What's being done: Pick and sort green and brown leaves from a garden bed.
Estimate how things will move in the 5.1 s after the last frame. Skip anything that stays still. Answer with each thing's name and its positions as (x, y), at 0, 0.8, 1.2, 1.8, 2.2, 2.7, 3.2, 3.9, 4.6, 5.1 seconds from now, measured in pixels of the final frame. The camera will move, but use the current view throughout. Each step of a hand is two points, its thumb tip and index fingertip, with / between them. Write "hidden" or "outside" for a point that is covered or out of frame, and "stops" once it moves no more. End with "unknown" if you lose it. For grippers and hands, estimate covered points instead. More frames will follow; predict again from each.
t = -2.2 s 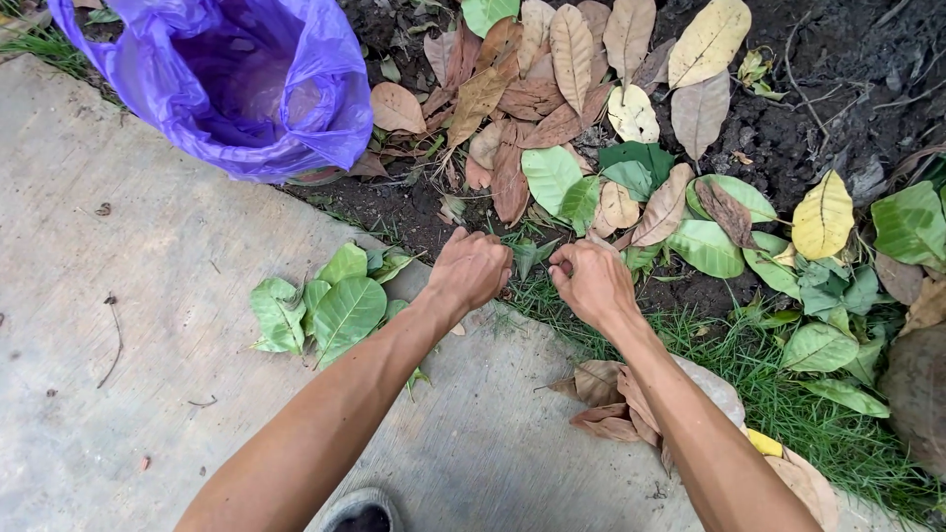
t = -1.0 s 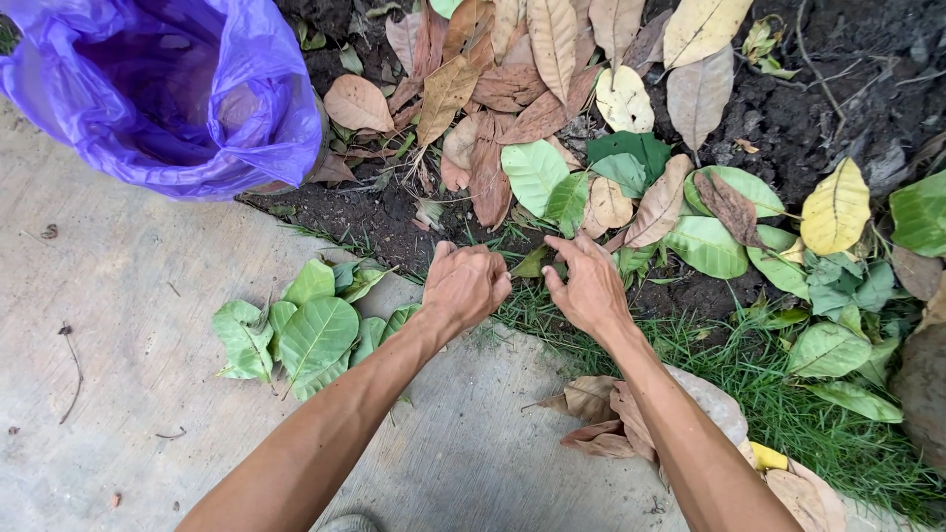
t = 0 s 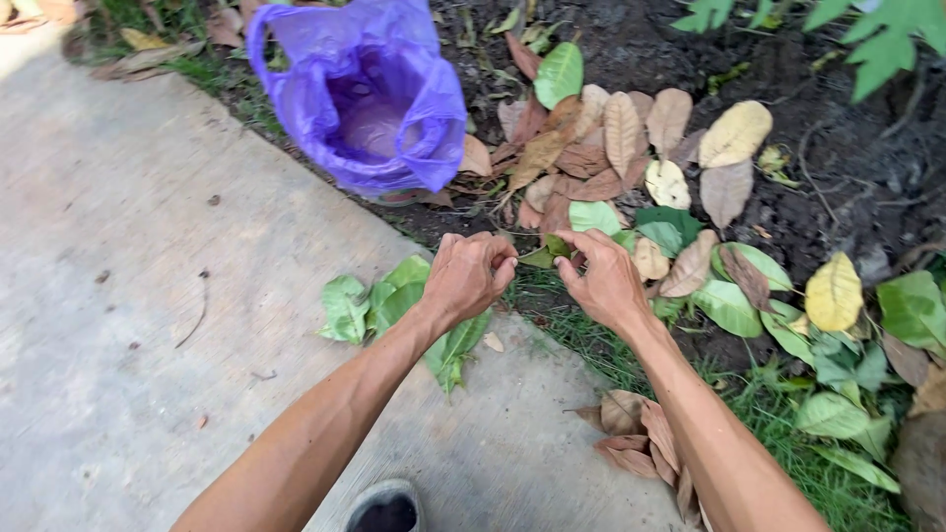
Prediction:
small dark green leaf: (544, 253) (381, 280) (375, 291) hidden hidden hidden hidden hidden hidden hidden
long reddish-brown leaf: (554, 216) (554, 216) (554, 216) (554, 216) (554, 216) (554, 216) (554, 216) (567, 210) (580, 215) (607, 229)
left hand: (513, 265)/(510, 262) (321, 302)/(326, 301) (324, 308)/(328, 304) (410, 289)/(392, 292) (509, 277)/(498, 273) (552, 253)/(547, 244) (568, 241)/(560, 230) (579, 232)/(578, 227) (580, 243)/(572, 242) (590, 241)/(588, 217)
right hand: (560, 263)/(558, 233) (368, 286)/(364, 266) (373, 290)/(370, 276) (464, 283)/(467, 274) (567, 268)/(567, 261) (591, 256)/(590, 247) (588, 251)/(581, 226) (594, 247)/(585, 221) (607, 263)/(597, 224) (689, 269)/(674, 225)

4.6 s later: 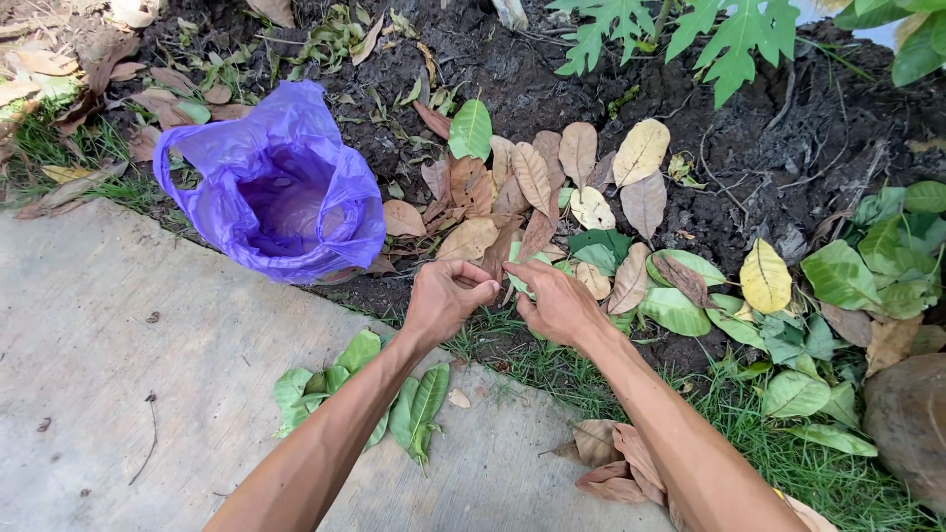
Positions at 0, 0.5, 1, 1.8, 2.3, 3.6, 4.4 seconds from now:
long reddish-brown leaf: (498, 254) (523, 263) (668, 303) (747, 424) (752, 454) (730, 473) (730, 473)
left hand: (494, 287)/(487, 287) (499, 285)/(493, 262) (645, 296)/(654, 270) (739, 412)/(729, 406) (749, 424)/(741, 419) (663, 338)/(655, 322) (631, 286)/(627, 265)
right hand: (525, 300)/(509, 263) (599, 291)/(575, 252) (738, 324)/(739, 294) (816, 453)/(812, 447) (811, 482)/(804, 473) (744, 384)/(750, 369) (672, 306)/(678, 278)

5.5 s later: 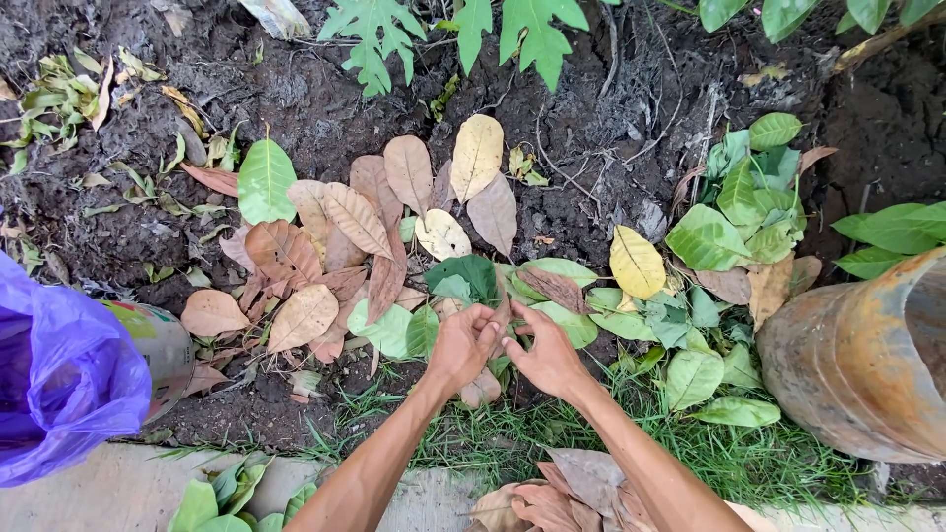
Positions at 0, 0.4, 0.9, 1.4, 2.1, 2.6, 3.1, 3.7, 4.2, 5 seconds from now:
long tan leaf: (501, 307) (503, 328) (529, 386) (618, 428) outside (727, 526) outside hidden hidden hidden
left hand: (495, 324)/(499, 325) (492, 336)/(498, 332) (507, 395)/(518, 387) (583, 430)/(584, 408) (716, 523)/(721, 509) (697, 515)/(705, 500) (699, 502)/(698, 482) (573, 438)/(574, 404) (459, 412)/(470, 388) (439, 375)/(443, 344)
right hand: (507, 344)/(517, 298) (511, 356)/(523, 301) (548, 401)/(543, 375) (652, 441)/(663, 416) outside/(770, 530) outside/(745, 499) outside/(771, 500) (672, 478)/(670, 440) (570, 440)/(568, 403) (479, 385)/(480, 351)

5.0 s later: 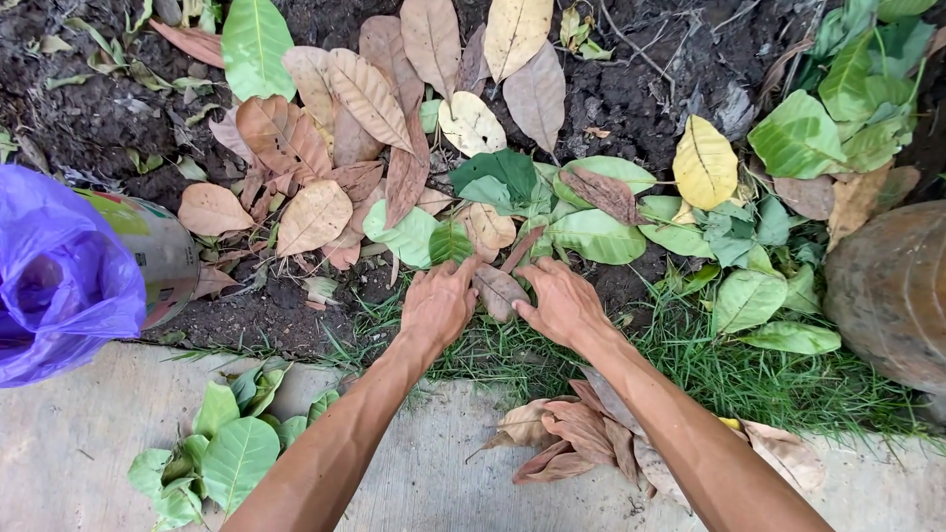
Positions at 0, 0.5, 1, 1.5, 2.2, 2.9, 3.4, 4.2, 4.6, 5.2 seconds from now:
small oval grey-brown leaf: (500, 291) (495, 290) (498, 300) (543, 320) (621, 327) (705, 415) (691, 436) stops
narrow green leaf: (791, 337) (791, 337) (791, 337) (791, 337) (791, 337) (791, 337) (791, 337) (791, 337) (776, 304) (797, 308)
left hand: (473, 294)/(478, 260) (471, 289)/(473, 266) (468, 307)/(466, 297) (499, 341)/(494, 331) (594, 350)/(577, 327) (706, 412)/(711, 405) (702, 410)/(697, 390) (775, 337)/(778, 319) (760, 339)/(769, 324) (804, 318)/(820, 302)
right hand: (519, 307)/(520, 269) (513, 305)/(521, 284) (523, 333)/(536, 322) (580, 365)/(597, 355) (672, 395)/(691, 378) (802, 478)/(782, 461) (806, 455)/(795, 438) (840, 347)/(843, 310) (824, 318)/(820, 308) (887, 327)/(886, 315)

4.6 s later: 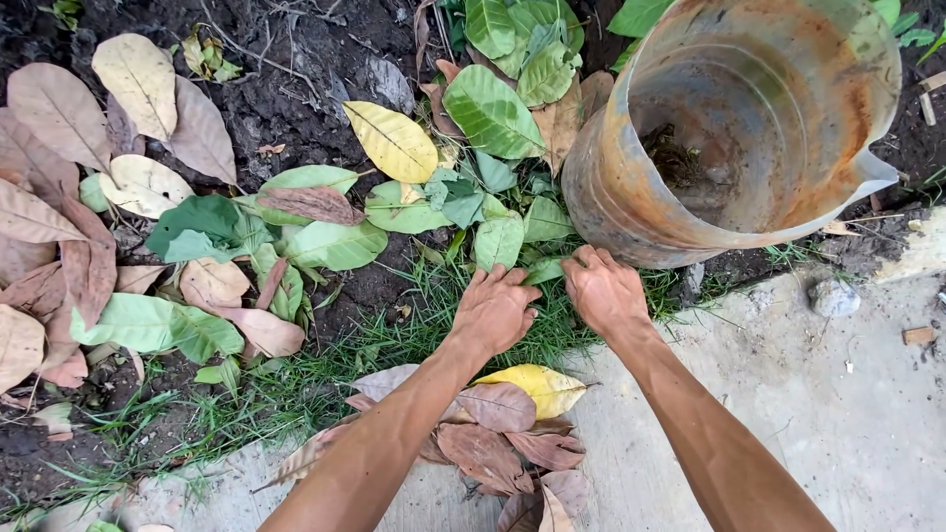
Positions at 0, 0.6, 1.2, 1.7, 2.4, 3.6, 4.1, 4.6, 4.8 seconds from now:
narrow green leaf: (545, 270) (532, 291) (432, 364) (164, 506) outside outside stops
left hand: (528, 315)/(534, 297) (504, 308)/(512, 288) (360, 401)/(371, 371) outside outside outside outside (200, 432)/(208, 407) (220, 397)/(222, 366)
right hand: (571, 276)/(568, 266) (569, 290)/(567, 279) (474, 391)/(472, 364) outside/(188, 514) outside outside (238, 488)/(240, 456) (309, 387)/(308, 358) (306, 370)/(308, 343)

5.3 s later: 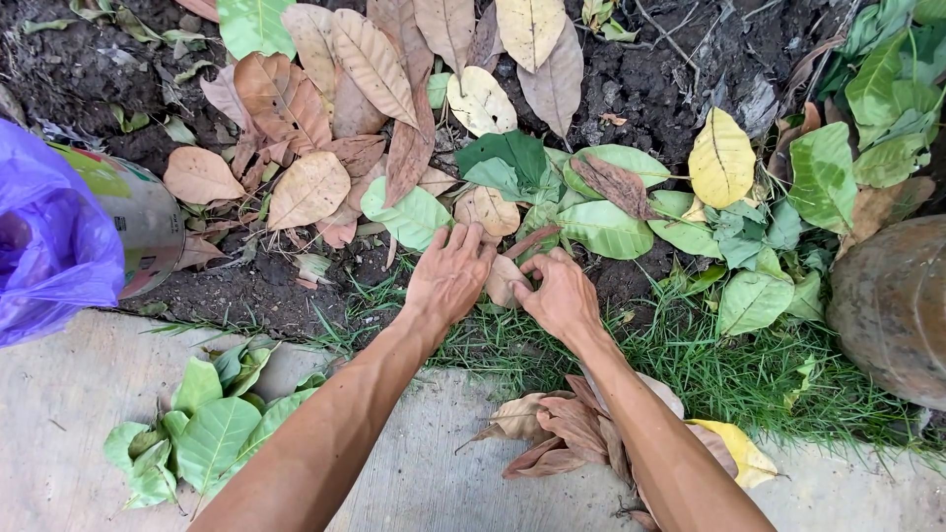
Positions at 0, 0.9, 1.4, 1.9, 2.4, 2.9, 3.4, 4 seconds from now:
small pale pinkish-brown leaf: (506, 281) (505, 266) (517, 281) (625, 323) (777, 375) (772, 469) (770, 492) (770, 492)
left hand: (473, 271)/(484, 242) (447, 298)/(459, 281) (442, 360)/(432, 358) (571, 396)/(580, 373) (754, 405)/(762, 395) (738, 478)/(753, 481) (727, 450)/(721, 447) (744, 364)/(745, 349)
right hand: (514, 291)/(527, 275) (532, 336)/(545, 322) (554, 343)/(570, 304) (707, 429)/(726, 390) (875, 446)/(879, 427) outside/(837, 495) (832, 521)/(840, 493) (811, 390)/(817, 352)

